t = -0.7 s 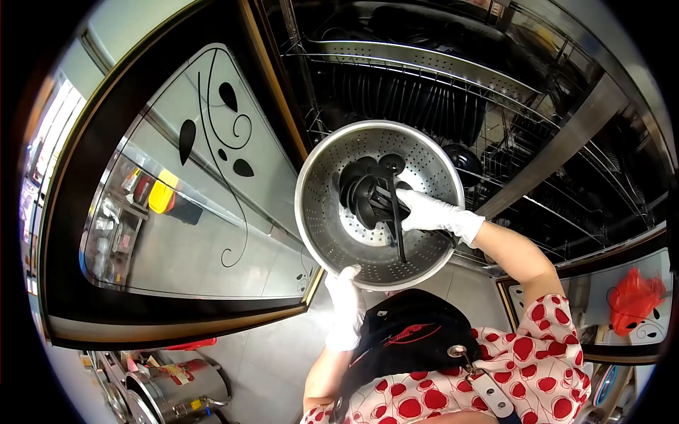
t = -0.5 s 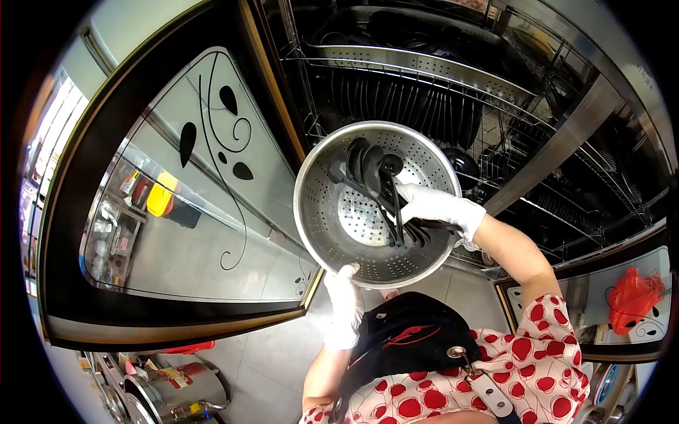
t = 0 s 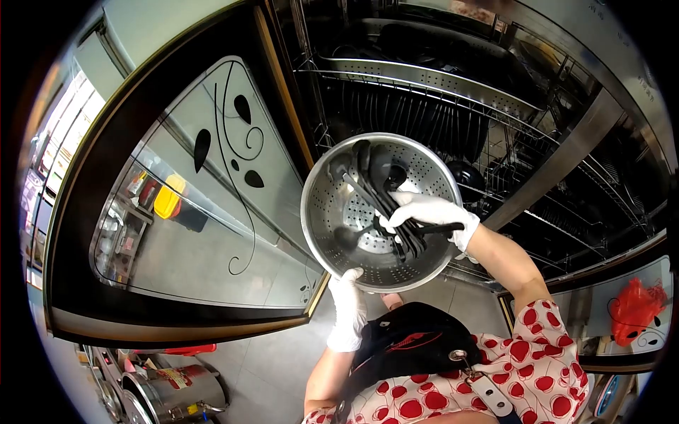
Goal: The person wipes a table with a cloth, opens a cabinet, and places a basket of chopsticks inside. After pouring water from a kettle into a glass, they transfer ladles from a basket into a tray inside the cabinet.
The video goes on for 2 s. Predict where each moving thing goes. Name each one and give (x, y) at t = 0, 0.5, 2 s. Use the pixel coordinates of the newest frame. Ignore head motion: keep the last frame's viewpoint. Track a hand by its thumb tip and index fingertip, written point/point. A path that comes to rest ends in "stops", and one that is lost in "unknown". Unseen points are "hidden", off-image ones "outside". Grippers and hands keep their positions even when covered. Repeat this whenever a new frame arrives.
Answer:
round steel colander basket: (381, 213) (383, 210) (376, 199)
bunch of black ladles: (380, 196) (358, 120) hidden
right hand: (395, 223)/(382, 217) (416, 150)/(404, 123) (384, 233)/(389, 187)

